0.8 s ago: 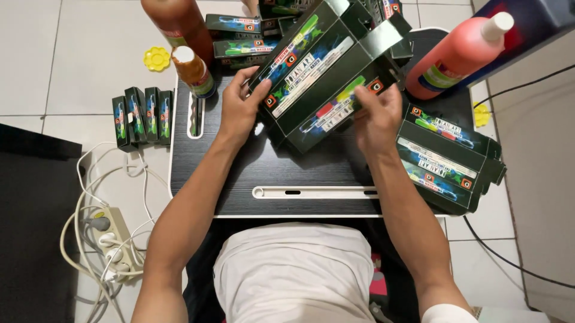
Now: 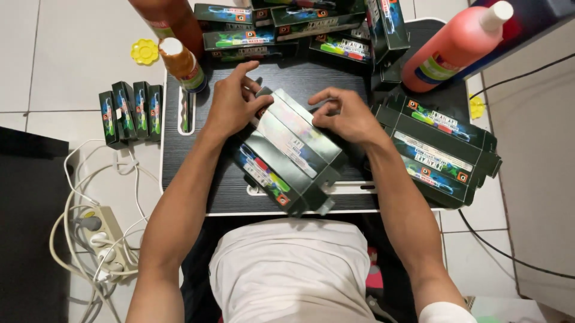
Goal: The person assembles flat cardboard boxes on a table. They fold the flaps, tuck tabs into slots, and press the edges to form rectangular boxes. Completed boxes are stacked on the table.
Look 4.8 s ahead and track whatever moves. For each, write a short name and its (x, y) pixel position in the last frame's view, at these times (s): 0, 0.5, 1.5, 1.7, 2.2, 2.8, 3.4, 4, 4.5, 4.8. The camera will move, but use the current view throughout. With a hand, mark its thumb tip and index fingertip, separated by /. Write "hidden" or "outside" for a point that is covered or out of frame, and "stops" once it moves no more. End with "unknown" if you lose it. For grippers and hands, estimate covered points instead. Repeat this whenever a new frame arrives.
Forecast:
left hand: (270, 102)/(256, 64) (281, 92)/(284, 72) (301, 111)/(298, 98) (302, 111)/(296, 99) (300, 114)/(296, 100) (288, 89)/(293, 84) (296, 88)/(292, 92) (289, 105)/(281, 77) (283, 105)/(282, 91) (284, 102)/(280, 101)
right hand: (314, 125)/(310, 103) (291, 126)/(307, 106) (309, 108)/(302, 90) (319, 104)/(312, 85) (313, 104)/(311, 78) (300, 104)/(316, 70) (302, 99)/(312, 81) (315, 96)/(320, 86) (310, 101)/(318, 77) (294, 113)/(298, 99)

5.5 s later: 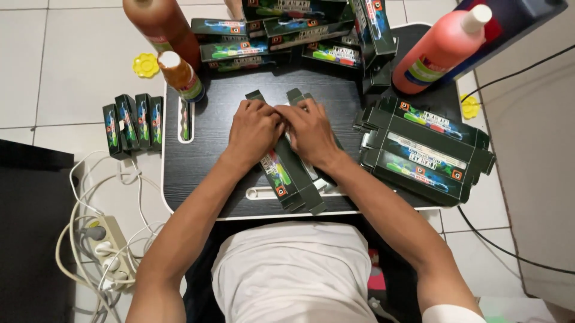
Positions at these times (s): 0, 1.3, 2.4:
left hand: (284, 122)/(276, 121) (267, 95)/(270, 90) (278, 114)/(284, 106)
right hand: (289, 125)/(274, 107) (292, 111)/(308, 76) (291, 121)/(295, 89)

